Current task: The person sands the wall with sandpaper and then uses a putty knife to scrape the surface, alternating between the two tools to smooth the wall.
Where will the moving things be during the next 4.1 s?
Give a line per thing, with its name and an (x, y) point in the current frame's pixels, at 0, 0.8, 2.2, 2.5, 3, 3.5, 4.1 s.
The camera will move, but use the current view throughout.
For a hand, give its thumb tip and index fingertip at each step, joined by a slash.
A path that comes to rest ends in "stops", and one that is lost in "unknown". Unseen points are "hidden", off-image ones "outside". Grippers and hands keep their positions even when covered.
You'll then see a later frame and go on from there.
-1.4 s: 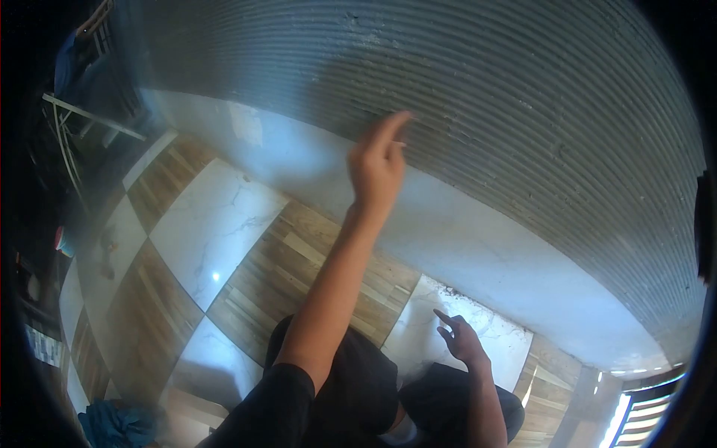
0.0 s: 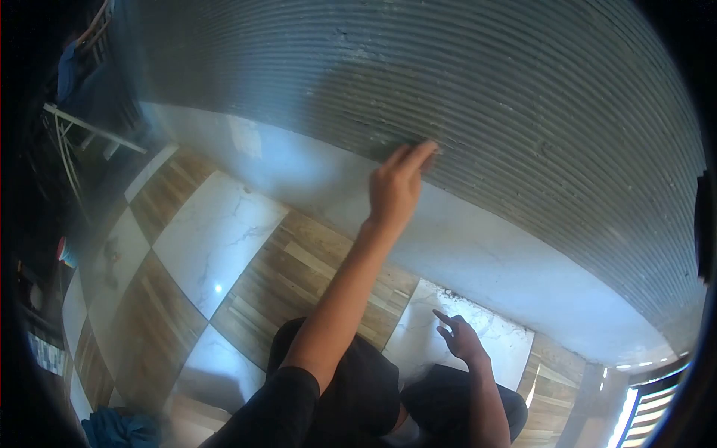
blue-backed sandpaper: (427, 157) (430, 170) (480, 295) (448, 297) (449, 315) (453, 289) (439, 294)
left hand: (405, 159)/(422, 138) (437, 181)/(430, 171) (478, 290)/(481, 280) (441, 298)/(440, 278) (443, 305)/(441, 302) (445, 277)/(444, 281) (424, 295)/(422, 279)
right hand: (438, 329)/(436, 310) (440, 326)/(438, 309) (480, 294)/(475, 290) (471, 303)/(469, 305) (467, 315)/(479, 302) (458, 317)/(461, 291) (445, 322)/(469, 295)

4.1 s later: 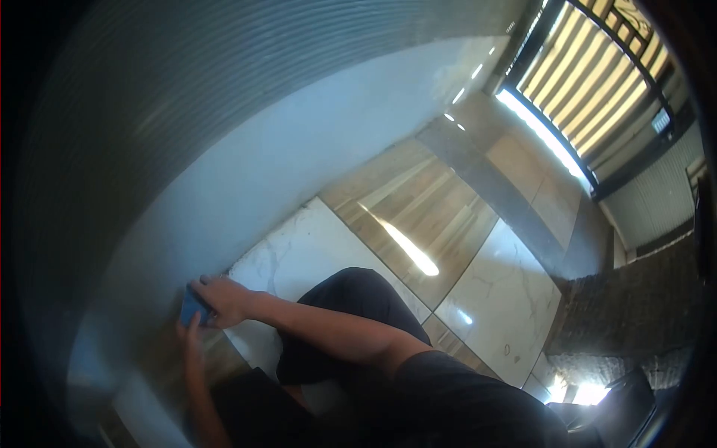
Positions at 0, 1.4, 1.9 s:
blue-backed sandpaper: (195, 307) (235, 167) (245, 162)
left hand: (197, 317)/(190, 306) (180, 306)/(200, 298) (191, 309)/(206, 301)
right hand: (210, 322)/(197, 286) (246, 188)/(226, 168) (247, 183)/(234, 157)

